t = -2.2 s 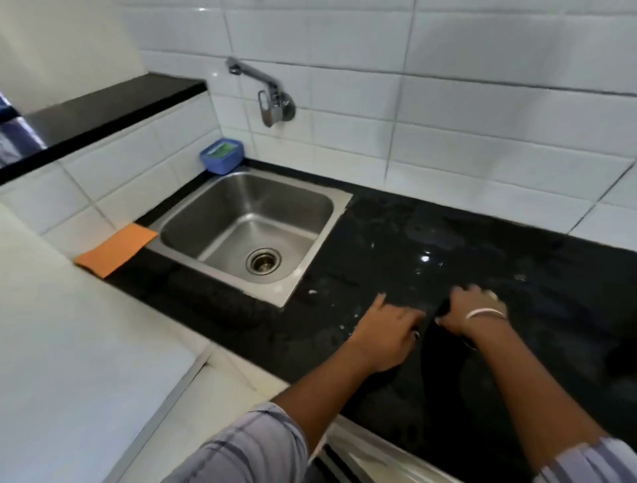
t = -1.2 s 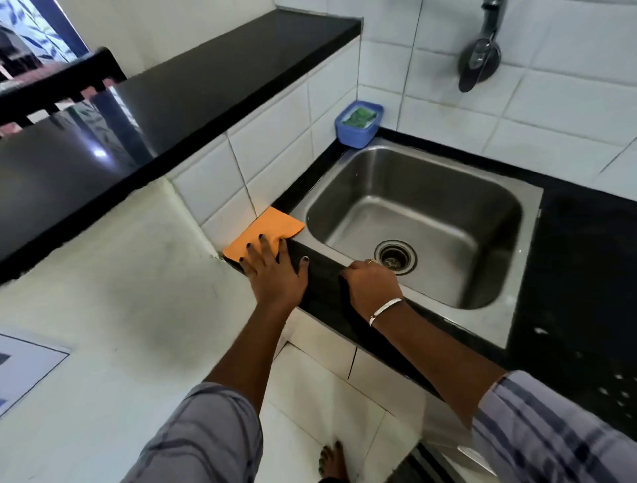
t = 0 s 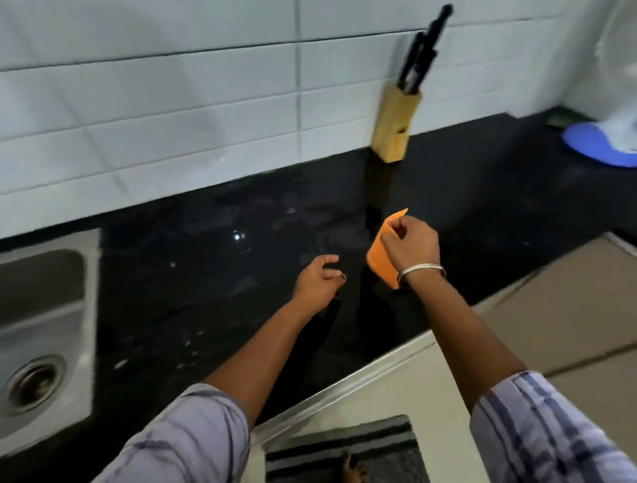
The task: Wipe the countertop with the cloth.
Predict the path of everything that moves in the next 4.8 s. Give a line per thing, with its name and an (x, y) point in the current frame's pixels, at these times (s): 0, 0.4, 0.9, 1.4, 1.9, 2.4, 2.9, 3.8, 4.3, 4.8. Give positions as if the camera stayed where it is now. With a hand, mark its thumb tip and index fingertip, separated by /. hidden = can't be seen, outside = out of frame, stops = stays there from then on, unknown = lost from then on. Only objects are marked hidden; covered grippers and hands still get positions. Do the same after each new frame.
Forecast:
orange cloth: (384, 251) (411, 254) (392, 226) (424, 204) (448, 206) (424, 182) (387, 148) (378, 206) (353, 171) (340, 192)
wooden knife block with knives: (396, 118) (396, 118) (396, 118) (396, 118) (396, 118) (393, 116) (375, 107) (394, 116) stops
left hand: (344, 278)/(339, 261) (351, 254)/(349, 245) (350, 231)/(331, 216) (354, 231)/(333, 222) (395, 168)/(372, 158) (396, 129)/(374, 112) (380, 118)/(359, 99) (398, 125)/(378, 107) (334, 178)/(309, 181) (336, 197)/(305, 193)
right hand: (386, 232)/(387, 232) (396, 270)/(400, 264) (382, 229)/(389, 210) (413, 208)/(414, 192) (434, 212)/(435, 197) (416, 197)/(416, 186) (366, 160)/(366, 146) (367, 209)/(363, 208) (344, 166)/(349, 151) (326, 194)/(324, 176)

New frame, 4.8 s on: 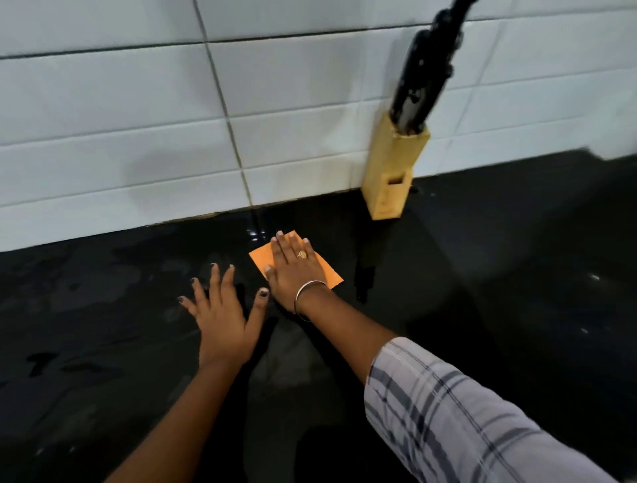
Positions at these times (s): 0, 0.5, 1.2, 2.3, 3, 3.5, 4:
orange cloth: (291, 267) (499, 396) outside (496, 466) outside outside outside
left hand: (262, 292)/(230, 268) (262, 293)/(231, 275) (196, 327)/(190, 306) (164, 384)/(164, 344) (85, 361)/(92, 335) (71, 315)/(98, 291) (100, 312)/(106, 293)
right hand: (271, 266)/(278, 236) (471, 382)/(479, 338) outside/(237, 460) (465, 439)/(490, 402) (339, 384)/(376, 353) (70, 386)/(78, 334) outside/(290, 451)

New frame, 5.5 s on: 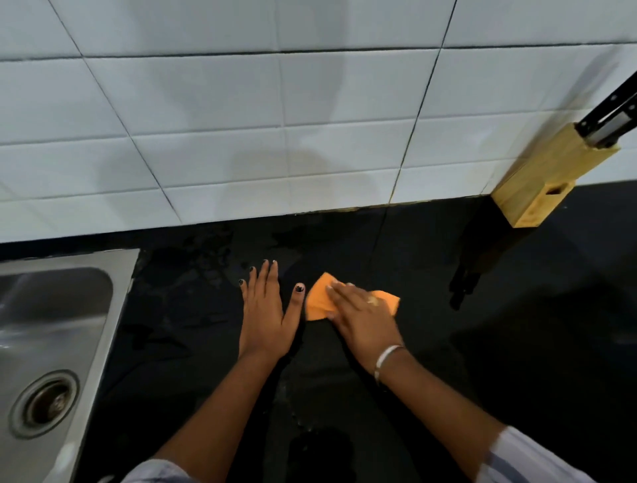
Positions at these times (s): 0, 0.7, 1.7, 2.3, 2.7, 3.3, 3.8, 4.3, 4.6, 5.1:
orange cloth: (346, 301) (297, 231) (273, 307) (469, 272) (281, 280) (59, 388) (380, 407) (448, 407) (469, 397) (443, 261)
left hand: (300, 286)/(273, 260) (247, 276)/(245, 257) (184, 319)/(185, 290) (243, 298)/(228, 283) (207, 295)/(219, 279) (10, 348)/(47, 331) (212, 342)/(214, 318) (291, 330)/(274, 304) (279, 313)/(256, 290) (266, 316)/(256, 286)
right hand: (331, 312)/(330, 295) (290, 234)/(300, 220) (280, 284)/(268, 287) (466, 278)/(476, 272) (277, 288)/(284, 266) (52, 369)/(63, 366) (372, 389)/(385, 372) (403, 414)/(430, 369) (449, 411)/(468, 365) (408, 248)/(444, 243)

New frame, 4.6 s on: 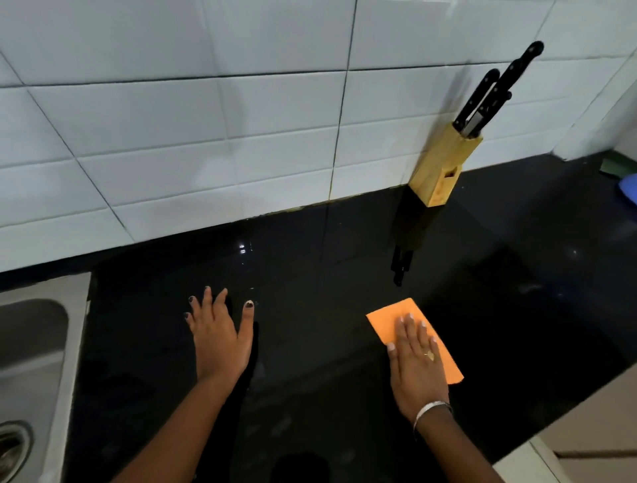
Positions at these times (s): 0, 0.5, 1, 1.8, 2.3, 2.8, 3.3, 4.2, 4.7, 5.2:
orange cloth: (410, 337) (378, 241) (168, 260) (63, 381) (373, 375) (389, 424) (78, 428) (340, 454) outside outside
left hand: (247, 304)/(221, 290) (236, 303)/(221, 284) (75, 343)/(102, 313) outside (124, 426)/(116, 392) (66, 476)/(76, 441) outside outside/(61, 454) outside/(45, 474) outside
right hand: (396, 348)/(406, 314) (349, 235)/(376, 226) (130, 273)/(159, 245) (10, 417)/(22, 397) (377, 369)/(381, 363) (357, 425)/(370, 369) (10, 461)/(61, 388) outside/(344, 423) outside outside

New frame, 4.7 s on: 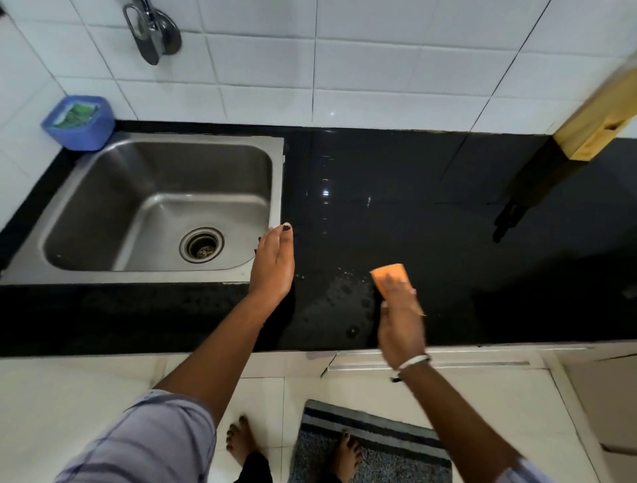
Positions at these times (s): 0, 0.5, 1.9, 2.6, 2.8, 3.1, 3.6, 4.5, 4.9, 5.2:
orange cloth: (393, 284) (218, 269) (301, 315) (199, 295) (231, 336) (153, 314) (161, 297) (37, 282) hidden hidden
left hand: (288, 226)/(287, 225) (203, 214)/(222, 235) (244, 243)/(241, 236) (126, 229)/(137, 229) (130, 227)/(138, 227) (138, 219)/(151, 223) (34, 237)/(63, 238) outside (29, 151)/(44, 163) (45, 116)/(62, 135)
right hand: (394, 306)/(386, 280) (222, 276)/(213, 256) (285, 330)/(283, 300) (221, 291)/(187, 280) (246, 349)/(211, 349) (174, 319)/(138, 320) (173, 298)/(145, 303) outside outside (44, 215)/(34, 220)

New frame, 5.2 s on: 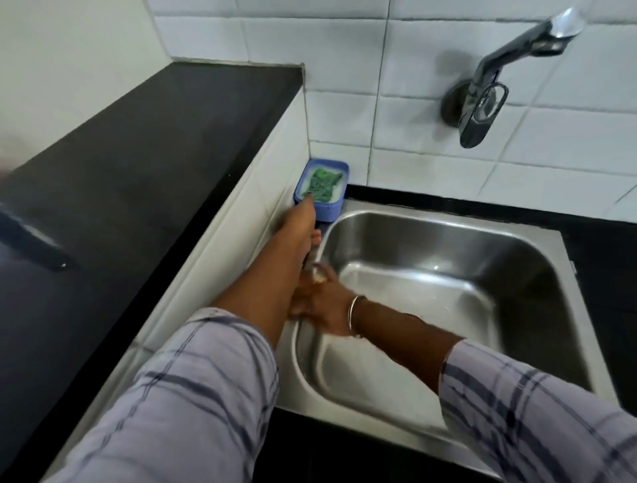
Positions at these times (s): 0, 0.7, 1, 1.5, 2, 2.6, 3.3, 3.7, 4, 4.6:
orange cloth: hidden hidden hidden (361, 186) (449, 202) (584, 342) outside (621, 249) (597, 229) (458, 220)
blue soap dish with green scrubber: (321, 189) (331, 169) (331, 168) (325, 174) (325, 187) stops
left hand: (312, 193)/(313, 210) (324, 180)/(319, 180) (322, 179)/(320, 179) (317, 187)/(313, 187) (315, 198)/(308, 199) (427, 270)/(417, 287) (493, 297)/(478, 312) (465, 269)/(452, 288) (435, 265)/(435, 281) (434, 285)/(432, 298)
right hand: (302, 314)/(284, 312) (315, 256)/(309, 238) (338, 186)/(317, 190) (356, 203)/(357, 185) (446, 218)/(446, 199) (598, 318)/(586, 307) (633, 431)/outside (586, 242)/outside (566, 218)/(613, 220) (474, 231)/(464, 202)

